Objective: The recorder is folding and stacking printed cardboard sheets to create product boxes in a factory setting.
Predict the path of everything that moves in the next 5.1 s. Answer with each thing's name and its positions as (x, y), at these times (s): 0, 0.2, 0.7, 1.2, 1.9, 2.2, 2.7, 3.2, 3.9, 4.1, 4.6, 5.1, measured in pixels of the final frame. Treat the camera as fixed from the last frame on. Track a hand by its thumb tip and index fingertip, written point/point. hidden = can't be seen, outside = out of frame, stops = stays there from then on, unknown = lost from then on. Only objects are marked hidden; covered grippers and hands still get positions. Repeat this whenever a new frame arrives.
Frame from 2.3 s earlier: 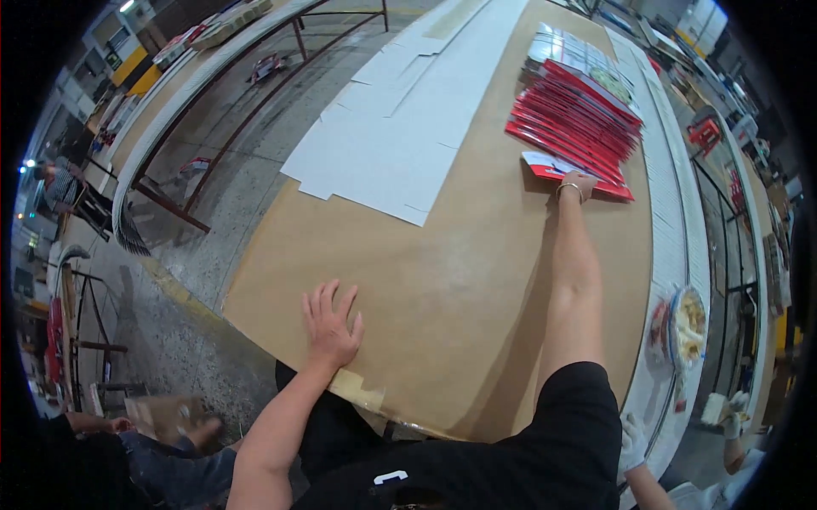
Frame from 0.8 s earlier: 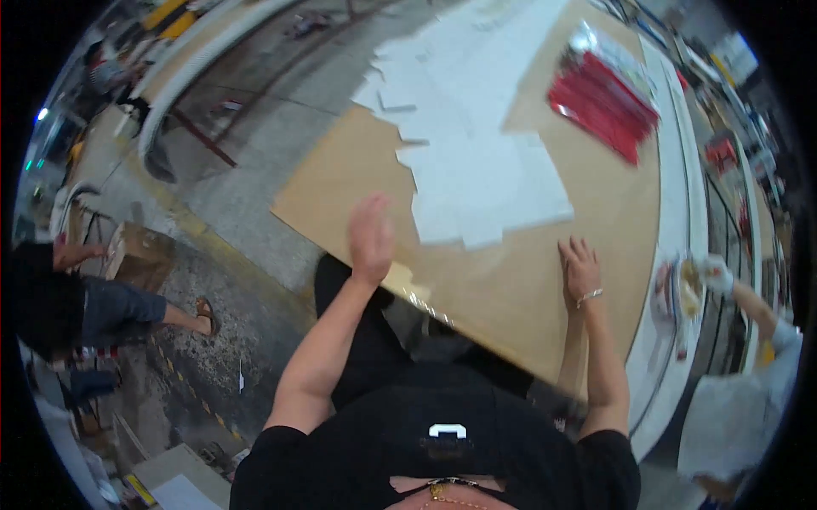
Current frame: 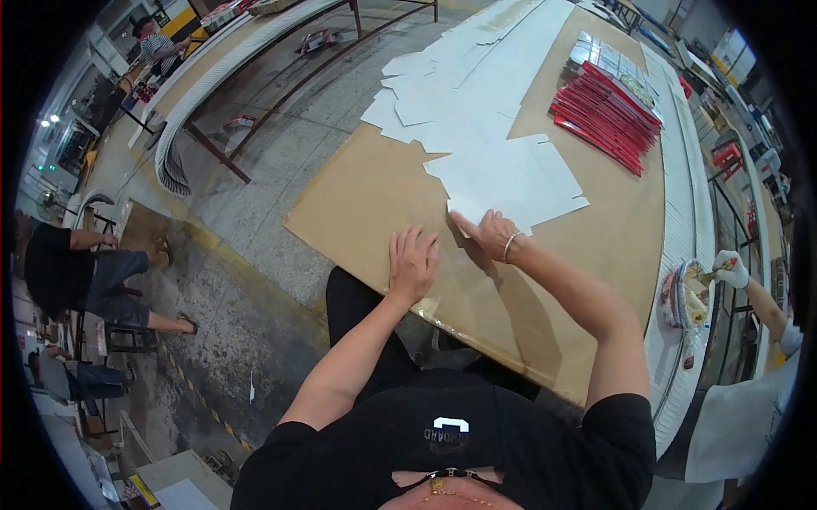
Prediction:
red and white printed cardboard box blank: (492, 176) (479, 142) (501, 280) (513, 301) (523, 325) (526, 332) (510, 278) (511, 293) (527, 293) (526, 295) (520, 291) (532, 297)
left hand: (436, 251)/(432, 234) (437, 248)/(432, 231) (487, 338)/(501, 291) (505, 333)/(505, 318) (494, 358)/(520, 339) (509, 372)/(529, 360) (496, 379)/(511, 348) (423, 313)/(437, 295) (441, 299)/(430, 281) (433, 322)/(442, 302) (407, 256)/(399, 235) (454, 317)/(471, 287)
right hand: (478, 236)/(455, 212) (487, 204)/(478, 169) (547, 360)/(540, 340) (567, 363)/(585, 349) (519, 369)/(522, 363) (538, 367)/(522, 370) (528, 339)/(536, 310) (482, 343)/(482, 312) (498, 342)/(505, 313) (496, 343)/(505, 313) (495, 346)/(499, 311) (489, 344)/(479, 323)

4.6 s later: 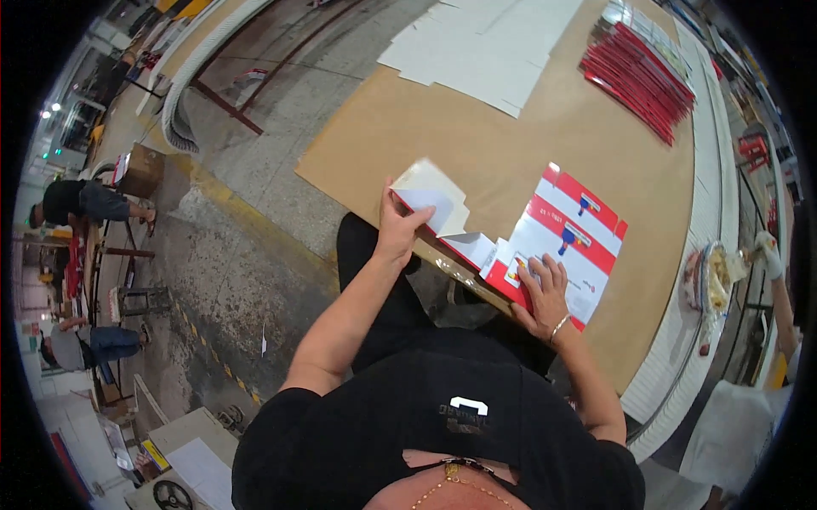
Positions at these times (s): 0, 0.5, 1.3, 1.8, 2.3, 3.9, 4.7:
red and white printed cardboard box blank: (546, 250) (560, 257) (567, 249) (624, 173) (645, 125) (636, 108) (636, 108)
red and white printed cardboard box blank: (475, 57) (475, 57) (475, 57) (475, 57) (475, 57) (487, 154) (538, 257)
left hand: (427, 204)/(419, 182) (474, 272)/(493, 241) (507, 225)/(510, 193) (434, 172)/(431, 148) (442, 180)/(440, 152) (359, 162)/(357, 148) (479, 309)/(508, 283)
right hand: (515, 306)/(521, 268) (509, 303)/(500, 280) (505, 298)/(505, 271) (638, 223)/(639, 215) (635, 118)/(647, 129) (569, 211)/(572, 195) (563, 357)/(571, 337)

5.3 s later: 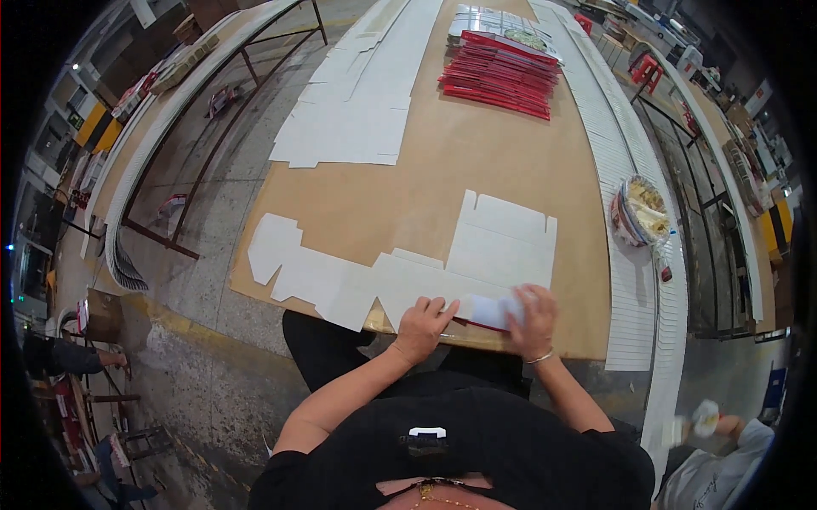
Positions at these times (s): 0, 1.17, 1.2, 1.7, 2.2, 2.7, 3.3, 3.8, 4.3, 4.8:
red and white printed cardboard box blank: (466, 274) (503, 304) (508, 304) (438, 269) (453, 280) (473, 278) stops
left hand: (450, 324)/(453, 305) (463, 359)/(481, 327) (461, 361)/(477, 326) (446, 376)/(452, 344) (377, 344)/(381, 318) (384, 297)/(381, 276) (376, 343)/(386, 317) (342, 290)/(314, 274) (403, 321)/(418, 292) (414, 318)/(420, 288)
right hand: (508, 311)/(518, 291) (493, 339)/(478, 354) (495, 338)/(482, 351) (473, 324)/(462, 297) (435, 337)/(426, 307) (460, 336)/(449, 310) (450, 335)/(448, 300) (453, 340)/(446, 304) (452, 337)/(431, 323) (446, 338)/(433, 318)

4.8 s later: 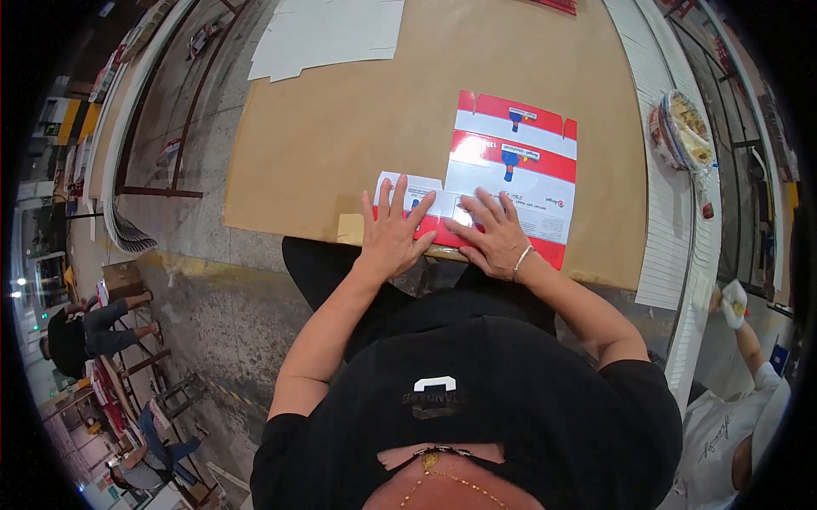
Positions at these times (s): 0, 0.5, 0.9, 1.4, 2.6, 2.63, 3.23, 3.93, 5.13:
red and white printed cardboard box blank: (500, 184) (502, 179) (562, 71) (529, 5) outside stops
red and white printed cardboard box blank: (332, 32) (332, 32) (332, 32) (332, 32) (333, 33) (328, 37) (498, 186) (501, 205) (512, 199)
left hand: (426, 229)/(431, 195) (432, 166)/(421, 134) (353, 150)/(345, 126) (353, 157)/(346, 131) (349, 149)/(339, 126) (342, 151)/(331, 129) (457, 221)/(455, 189) (467, 261)/(487, 225) (501, 257)/(512, 227)
right hand: (463, 251)/(447, 228) (471, 242)/(457, 216) (589, 113)/(594, 98) (531, 9)/(542, 14) (370, 64)/(369, 59) (371, 67)/(370, 64) (540, 273)/(532, 223) (576, 282)/(576, 252) (540, 240)/(548, 214)

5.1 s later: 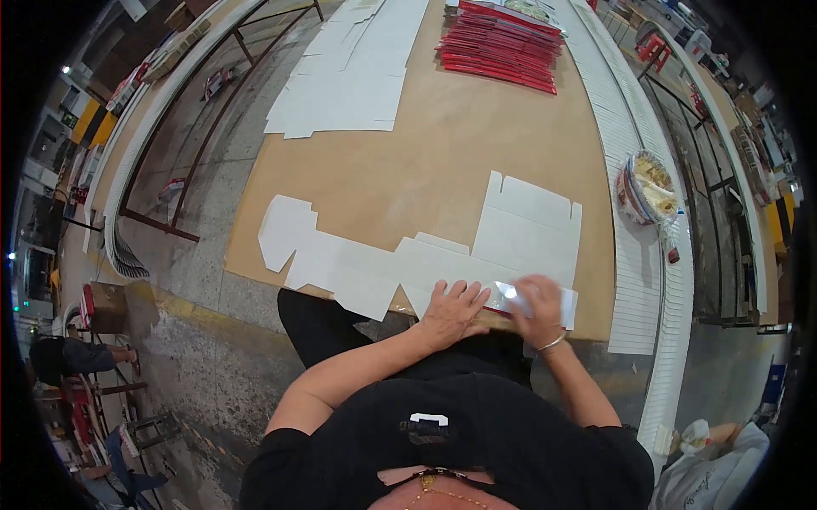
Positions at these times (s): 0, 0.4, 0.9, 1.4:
red and white printed cardboard box blank: (485, 265) (487, 266) (501, 289) (456, 234)
left hand: (477, 320)/(487, 292) (444, 285)/(461, 252) (480, 343)/(502, 313) (464, 349)/(471, 311)
right hand: (513, 303)/(519, 279) (492, 316)/(489, 296) (502, 321)/(489, 335) (482, 299)/(473, 272)

